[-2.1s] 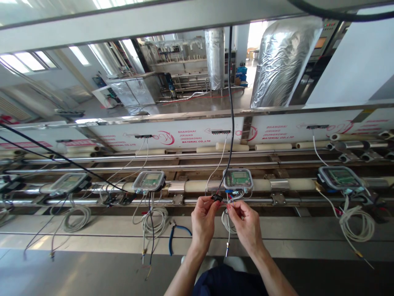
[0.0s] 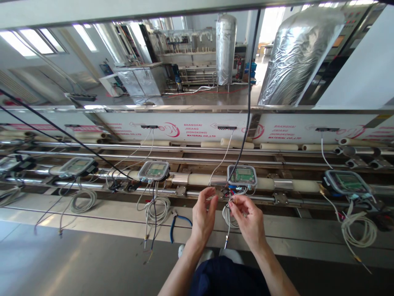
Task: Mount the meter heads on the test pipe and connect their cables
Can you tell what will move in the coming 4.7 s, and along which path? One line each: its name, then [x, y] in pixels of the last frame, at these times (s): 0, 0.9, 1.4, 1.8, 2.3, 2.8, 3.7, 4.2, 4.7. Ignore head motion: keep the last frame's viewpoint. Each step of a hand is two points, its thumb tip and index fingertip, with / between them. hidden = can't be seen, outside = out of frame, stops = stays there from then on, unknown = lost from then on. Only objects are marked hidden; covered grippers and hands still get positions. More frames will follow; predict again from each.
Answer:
black meter cable: [231, 201] [224, 207] [223, 203] [224, 199] stops
white cable with black connector: [210, 185] [209, 190] [209, 193] [210, 193] [213, 193] [215, 193] [215, 194] stops
left hand: [213, 197]/[212, 191] [208, 199]/[213, 193] [208, 196]/[206, 190] [209, 197]/[208, 191] [213, 196]/[208, 193] [214, 197]/[210, 194] [214, 198]/[212, 196] [219, 200]/[212, 196] [221, 199]/[212, 199]
right hand: [232, 205]/[231, 201] [228, 207]/[223, 206] [225, 206]/[219, 204] [226, 203]/[220, 202] [224, 202]/[221, 203] [224, 201]/[222, 202] [223, 201]/[221, 204] [224, 201]/[223, 205] [224, 201]/[225, 206]

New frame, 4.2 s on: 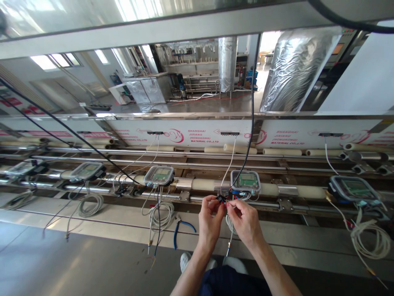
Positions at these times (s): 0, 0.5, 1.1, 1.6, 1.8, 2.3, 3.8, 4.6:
black meter cable: [227, 204] [226, 204] [227, 203] [218, 195] [218, 195] [218, 195] [218, 195] hidden
white cable with black connector: [222, 200] [221, 199] [222, 198] [217, 181] stops
black meter cable: [159, 229] [159, 229] [159, 229] [159, 229] [159, 229] [150, 238] [128, 210] [119, 212]
left hand: [223, 205]/[216, 201] [225, 204]/[216, 204] [225, 203]/[217, 202] [213, 210]/[208, 207] [186, 220]/[184, 216] [66, 295]/[82, 293] [108, 213]/[118, 214] [97, 204]/[101, 210]
right hand: [229, 205]/[227, 210] [229, 206]/[229, 211] [229, 204]/[228, 209] [227, 205]/[225, 205] [208, 216]/[207, 215] [134, 248]/[137, 244] [108, 211]/[111, 221] [102, 213]/[103, 221]

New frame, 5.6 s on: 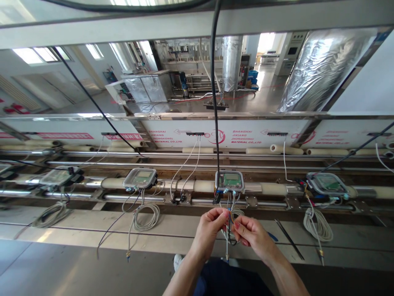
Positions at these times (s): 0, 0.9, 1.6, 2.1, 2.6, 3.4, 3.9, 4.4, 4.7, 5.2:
black meter cable: [231, 220] [234, 216] [232, 216] [236, 215] [231, 215] [225, 217] [225, 217] [225, 220] [224, 222] [222, 226]
black cable clip connector: [217, 196] [217, 196] [217, 196] [217, 196] [218, 212] [214, 214] [214, 215] [214, 217] [214, 219] [212, 222]
left hand: [229, 212]/[229, 217] [231, 214]/[231, 216] [229, 215]/[229, 219] [221, 208]/[213, 197] [218, 218]/[218, 213] [220, 218]/[216, 211] [220, 219]/[216, 211] [221, 221]/[217, 213] [221, 222]/[219, 216] [215, 224]/[218, 217]
right hand: [235, 222]/[234, 232] [234, 218]/[232, 222] [233, 217]/[231, 220] [236, 213]/[235, 219] [232, 216]/[232, 221] [226, 221]/[228, 224] [227, 221]/[227, 224] [227, 222]/[226, 227] [226, 224]/[226, 228] [225, 225]/[226, 231]

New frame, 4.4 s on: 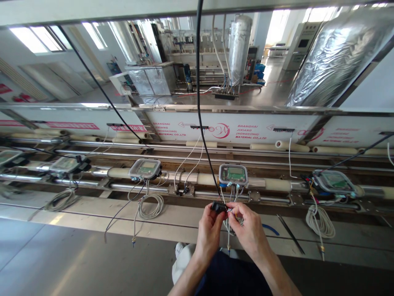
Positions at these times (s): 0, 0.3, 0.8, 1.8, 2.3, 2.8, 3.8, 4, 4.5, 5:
black meter cable: [230, 211] [229, 212] [228, 215] [224, 212] [217, 217] [212, 211] [211, 208] stops
black cable clip connector: [219, 207] [220, 209] [219, 211] [215, 206] [202, 188] stops
white cable with black connector: [186, 189] [186, 189] [186, 189] [186, 189] [185, 190] [190, 187] [195, 187] [193, 187] [199, 187] [198, 186]
left hand: [225, 212]/[220, 205] [225, 214]/[223, 207] [219, 214]/[221, 209] [219, 212]/[220, 207] [186, 196]/[189, 187] [194, 188]/[191, 187] [194, 190]/[190, 186] [193, 191]/[188, 187] [199, 191]/[194, 189] [199, 190]/[195, 189]
right hand: [231, 214]/[229, 218] [230, 215]/[230, 219] [229, 216]/[230, 222] [225, 214]/[224, 215] [217, 215]/[213, 218] [213, 205]/[210, 205] [204, 195]/[206, 202] [204, 193]/[205, 199] stops

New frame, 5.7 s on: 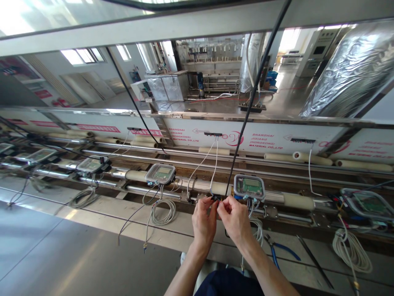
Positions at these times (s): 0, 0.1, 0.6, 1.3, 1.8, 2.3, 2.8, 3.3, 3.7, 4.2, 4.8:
black meter cable: [226, 225] [226, 225] [225, 226] [222, 225] [221, 226] [221, 227] [216, 229] [212, 228] stops
white cable with black connector: [216, 197] [216, 198] [216, 199] [217, 199] [217, 201] [218, 203] [209, 206] stops
black meter cable: [130, 216] [130, 216] [130, 216] [130, 216] [130, 216] [130, 216] [130, 216] [130, 216] [147, 207] [163, 220] [167, 219]
left hand: [216, 203]/[212, 200] [215, 203]/[212, 200] [215, 205]/[213, 201] [219, 205]/[211, 200] [219, 206]/[211, 202] [218, 208]/[210, 204] [211, 211]/[207, 210] [143, 214]/[147, 208] [145, 209]/[150, 209] [155, 218]/[161, 216] [163, 226]/[163, 232]
right hand: [220, 203]/[221, 210] [220, 204]/[221, 210] [219, 204]/[220, 210] [220, 208]/[223, 215] [220, 208]/[223, 215] [221, 208]/[222, 217] [217, 223]/[219, 230] [166, 229]/[169, 237] [145, 237]/[145, 246] [161, 226]/[173, 213] [167, 203]/[170, 202]

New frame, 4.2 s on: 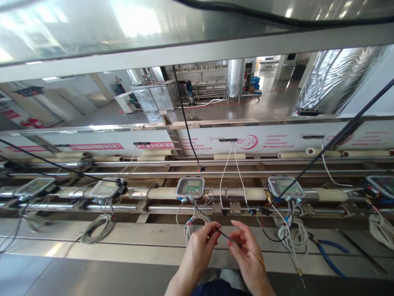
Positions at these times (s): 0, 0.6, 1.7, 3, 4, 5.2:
black meter cable: [222, 234] [225, 231] [216, 250] [219, 245] [214, 250] [213, 243]
left hand: [218, 233]/[222, 230] [222, 240]/[222, 247] [216, 225]/[213, 232] [218, 230]/[217, 232] [213, 220]/[213, 224] [203, 174]/[203, 167]
right hand: [230, 240]/[232, 224] [234, 214]/[228, 213] [222, 231]/[221, 238] [219, 228]/[218, 231] [214, 229]/[214, 233] [225, 217]/[225, 221]

